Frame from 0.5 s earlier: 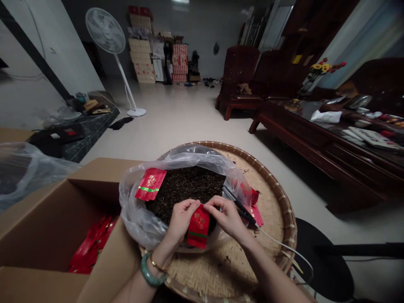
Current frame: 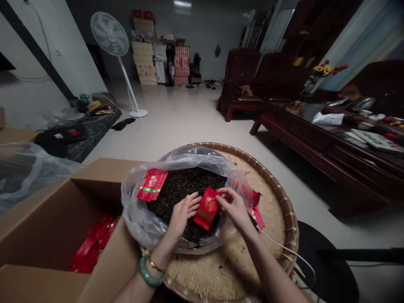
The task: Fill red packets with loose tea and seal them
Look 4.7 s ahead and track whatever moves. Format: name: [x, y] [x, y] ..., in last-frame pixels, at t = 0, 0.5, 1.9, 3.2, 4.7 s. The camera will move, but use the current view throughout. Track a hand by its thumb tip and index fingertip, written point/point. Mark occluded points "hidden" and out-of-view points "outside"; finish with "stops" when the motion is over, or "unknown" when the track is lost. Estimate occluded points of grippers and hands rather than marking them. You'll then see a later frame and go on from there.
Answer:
red tea packet with green stripe: [206, 210] [52, 243] hidden hidden hidden
red tea packet with green stripe: [152, 184] [151, 183] [197, 217] [199, 214] [196, 212]
left hand: [193, 195]/[199, 195] [167, 188]/[168, 182] [194, 205]/[190, 194] [197, 207]/[199, 207] [185, 202]/[195, 201]
right hand: [218, 195]/[220, 193] [179, 193]/[175, 184] [205, 203]/[201, 189] [207, 200]/[200, 191] [201, 212]/[191, 217]

